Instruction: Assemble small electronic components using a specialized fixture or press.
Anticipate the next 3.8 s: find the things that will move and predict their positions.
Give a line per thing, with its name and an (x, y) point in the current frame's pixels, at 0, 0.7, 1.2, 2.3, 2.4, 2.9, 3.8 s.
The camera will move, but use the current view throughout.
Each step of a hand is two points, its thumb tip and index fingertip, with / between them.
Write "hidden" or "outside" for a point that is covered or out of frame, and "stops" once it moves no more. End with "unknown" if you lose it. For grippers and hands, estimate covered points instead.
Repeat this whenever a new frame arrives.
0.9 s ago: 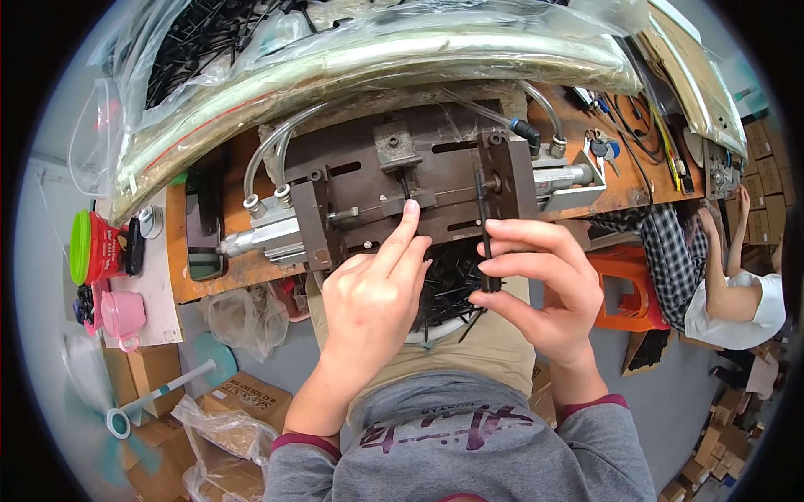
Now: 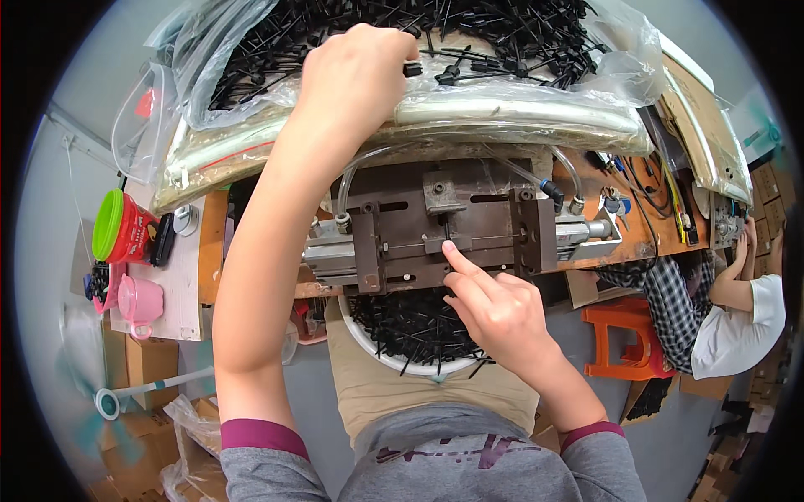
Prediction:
black plastic stem part: (412, 68) (454, 239) (452, 234) hidden hidden hidden hidden
bunch of black plastic stem parts: hidden hidden (465, 51) (544, 210) (572, 209) (561, 252) (552, 267)
black plastic stem part: hidden hidden hidden (454, 273) (448, 271) (450, 229) hidden
left hand: (388, 67)/(404, 48) (453, 316)/(462, 286) (459, 307)/(457, 288) (441, 314)/(433, 270) (451, 325)/(443, 295) (454, 301)/(453, 283) (481, 368)/(476, 338)
right hand: (458, 300)/(460, 287) (492, 60)/(464, 34) (482, 58)/(469, 39) (539, 197)/(521, 195) (574, 195)/(552, 190) (572, 228)/(541, 231) (566, 252)/(556, 235)

